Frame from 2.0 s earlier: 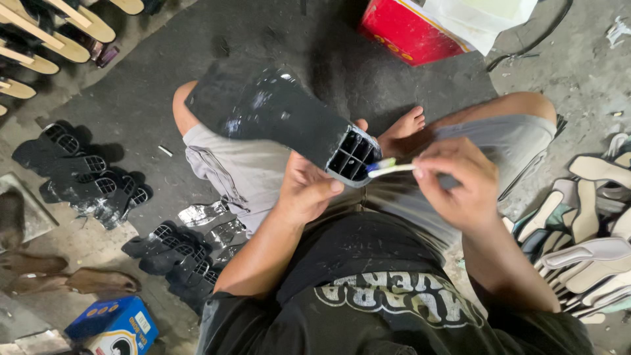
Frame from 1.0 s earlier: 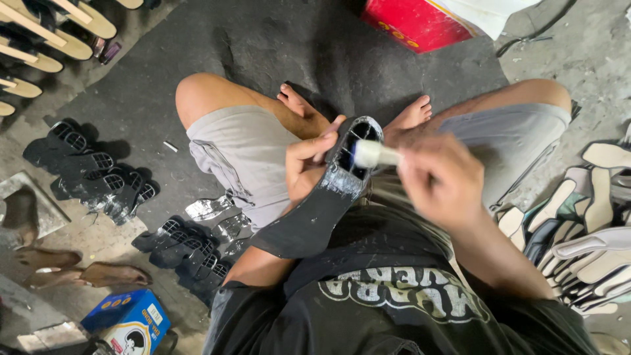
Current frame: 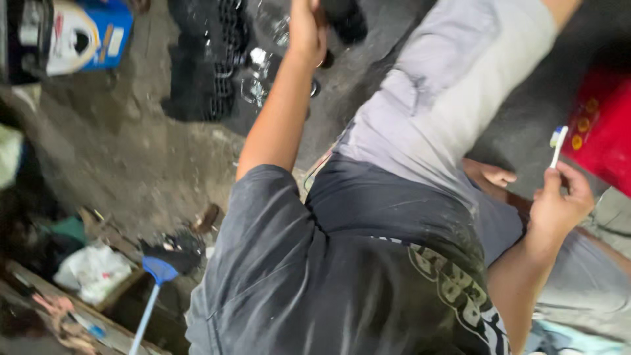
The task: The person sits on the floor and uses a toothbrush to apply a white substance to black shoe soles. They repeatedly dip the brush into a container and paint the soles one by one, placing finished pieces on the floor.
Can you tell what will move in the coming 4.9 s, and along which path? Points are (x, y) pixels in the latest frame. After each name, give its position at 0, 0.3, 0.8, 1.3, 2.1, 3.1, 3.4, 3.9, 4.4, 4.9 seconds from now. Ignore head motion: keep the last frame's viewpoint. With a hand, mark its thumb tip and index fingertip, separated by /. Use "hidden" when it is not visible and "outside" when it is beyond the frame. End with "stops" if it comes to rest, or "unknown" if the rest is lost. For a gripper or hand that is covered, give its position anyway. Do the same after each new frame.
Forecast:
white toothbrush: (557, 150) (570, 154) outside outside outside (614, 278) (588, 227) outside outside (556, 213)
black shoe sole: (330, 15) (304, 108) (283, 103) hidden hidden (317, 112) stops
black shoe sole: hidden hidden hidden hidden outside (525, 276) (477, 234) (487, 184) (527, 186) (547, 215)
left hand: outside/(320, 2) (298, 88)/(307, 97) (302, 59)/(289, 70) (460, 88)/(431, 25) (459, 79)/(437, 10) (485, 286)/(517, 267) (561, 243)/(523, 258) (544, 155)/(537, 179) (570, 100)/(592, 158) (597, 126)/(618, 177)
right hand: (550, 175)/(558, 166) (563, 172)/(568, 168) (606, 203)/(614, 201) outside outside (570, 241)/(561, 241) (579, 224)/(595, 230) outside outside (561, 232)/(574, 237)

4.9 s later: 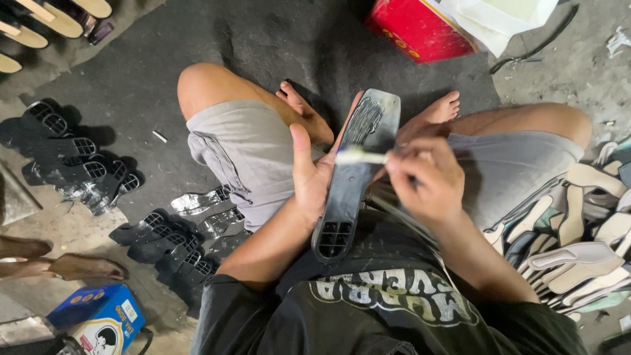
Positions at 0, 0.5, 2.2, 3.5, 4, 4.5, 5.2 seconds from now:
white toothbrush: (369, 157) (398, 132) hidden (380, 167) (432, 110) (431, 192) outside
black shoe sole: (354, 176) (345, 174) (354, 159) (377, 141) (382, 146) (351, 106) (361, 99)
left hand: (285, 126)/(364, 99) (268, 129)/(363, 119) (283, 136)/(357, 131) (280, 145)/(370, 103) (276, 141)/(376, 106) (282, 136)/(351, 93) (346, 151)/(359, 128)
right hand: (390, 159)/(395, 157) (418, 146)/(425, 150) (542, 12)/(544, 13) (402, 168)/(405, 162) (443, 135)/(448, 131) (385, 208)/(388, 180) (545, 7)/outside

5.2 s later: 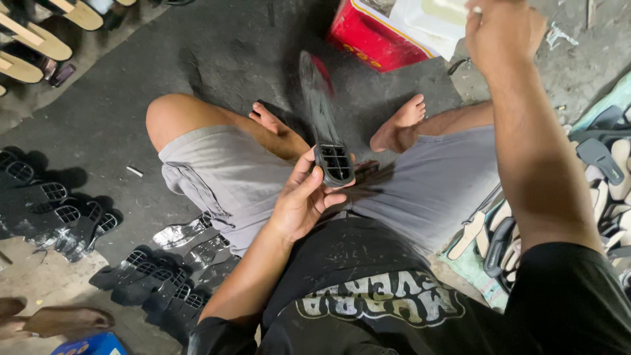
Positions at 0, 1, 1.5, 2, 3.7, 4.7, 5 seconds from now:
white toothbrush: (459, 9) (377, 177) (374, 176) (354, 160) hidden hidden hidden
black shoe sole: (324, 118) (289, 118) (260, 226) (296, 224) (232, 256) (227, 270) hidden
left hand: (317, 169)/(327, 145) (311, 193)/(311, 146) (341, 182)/(313, 164) (334, 171)/(311, 174) (229, 250)/(240, 231) (201, 258)/(221, 255) (220, 193)/(233, 184)
right hand: (479, 16)/(480, 8) (399, 170)/(399, 164) (395, 168)/(398, 164) (369, 166)/(371, 161) (427, 90)/(446, 52) (437, 84)/(448, 58) unknown

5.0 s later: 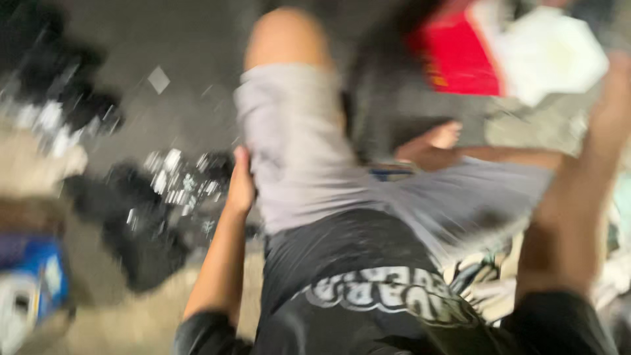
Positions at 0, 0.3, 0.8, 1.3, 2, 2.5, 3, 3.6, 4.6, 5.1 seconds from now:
white toothbrush: hidden outside outside (573, 83) (545, 113) (440, 147) (439, 155) (431, 172) (539, 69) (492, 136)
black shoe sole: hidden hidden hidden (382, 142) (361, 164) (402, 177) (396, 173) (369, 165) (392, 178) (399, 149)
left hand: (237, 147)/(249, 145) (279, 147)/(252, 133) (368, 157)/(336, 98) (405, 126)/(421, 124) (365, 168)/(387, 130) (398, 199)/(419, 127) (392, 195)/(412, 141) (362, 184)/(381, 136) (384, 181)/(401, 153) (354, 112)/(404, 121)

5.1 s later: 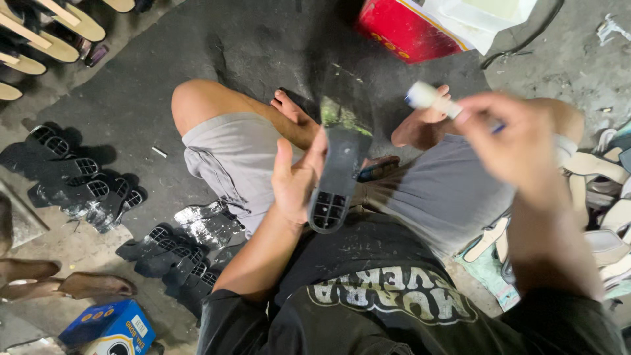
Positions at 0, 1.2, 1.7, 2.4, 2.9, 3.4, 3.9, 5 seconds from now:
white toothbrush: (442, 105) (370, 177) (368, 177) (389, 200) (486, 49) (503, 43) (387, 139) (355, 202)
black shoe sole: (341, 153) (351, 147) (349, 151) (320, 129) (342, 127) (322, 117) (313, 111) (311, 213)
left hand: (275, 139)/(344, 121) (271, 153)/(355, 119) (253, 152)/(349, 121) (246, 144)/(311, 95) (340, 164)/(344, 139) (323, 167)/(328, 138) (332, 183)/(328, 148) (325, 175)/(318, 171)
right hand: (463, 118)/(461, 106) (392, 178)/(392, 173) (396, 172)/(398, 169) (369, 211)/(372, 178) (474, 67)/(479, 52) (529, 55)/(524, 48) (409, 151)/(409, 143) (377, 186)/(377, 181)

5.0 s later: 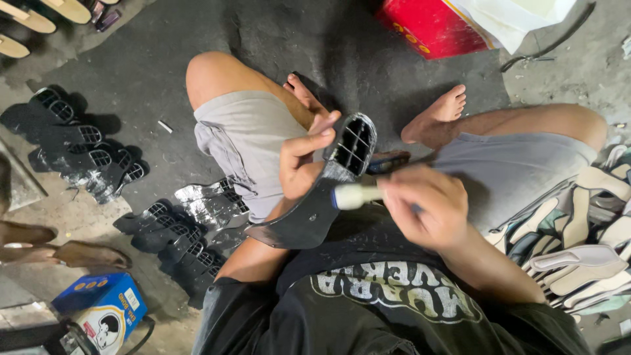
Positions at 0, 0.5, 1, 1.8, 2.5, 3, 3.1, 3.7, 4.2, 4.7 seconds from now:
white toothbrush: (365, 194) (399, 84) (394, 66) outside outside (499, 81) (476, 84) (510, 37) outside (523, 53)
black shoe sole: (317, 202) (228, 124) hidden hidden hidden hidden hidden hidden hidden hidden
black shoe sole: hidden hidden hidden hidden outside (420, 124) (422, 153) (408, 158) (344, 137) (345, 159)
left hand: (335, 164)/(329, 159) (308, 155)/(261, 90) unknown
right hand: (389, 180)/(390, 174) (411, 101)/(415, 95) (414, 88)/(410, 83) (498, 9)/outside outside (473, 92)/(474, 80) (455, 101)/(453, 101) (508, 71)/(515, 63) (572, 15)/(567, 3) (544, 82)/(539, 68)

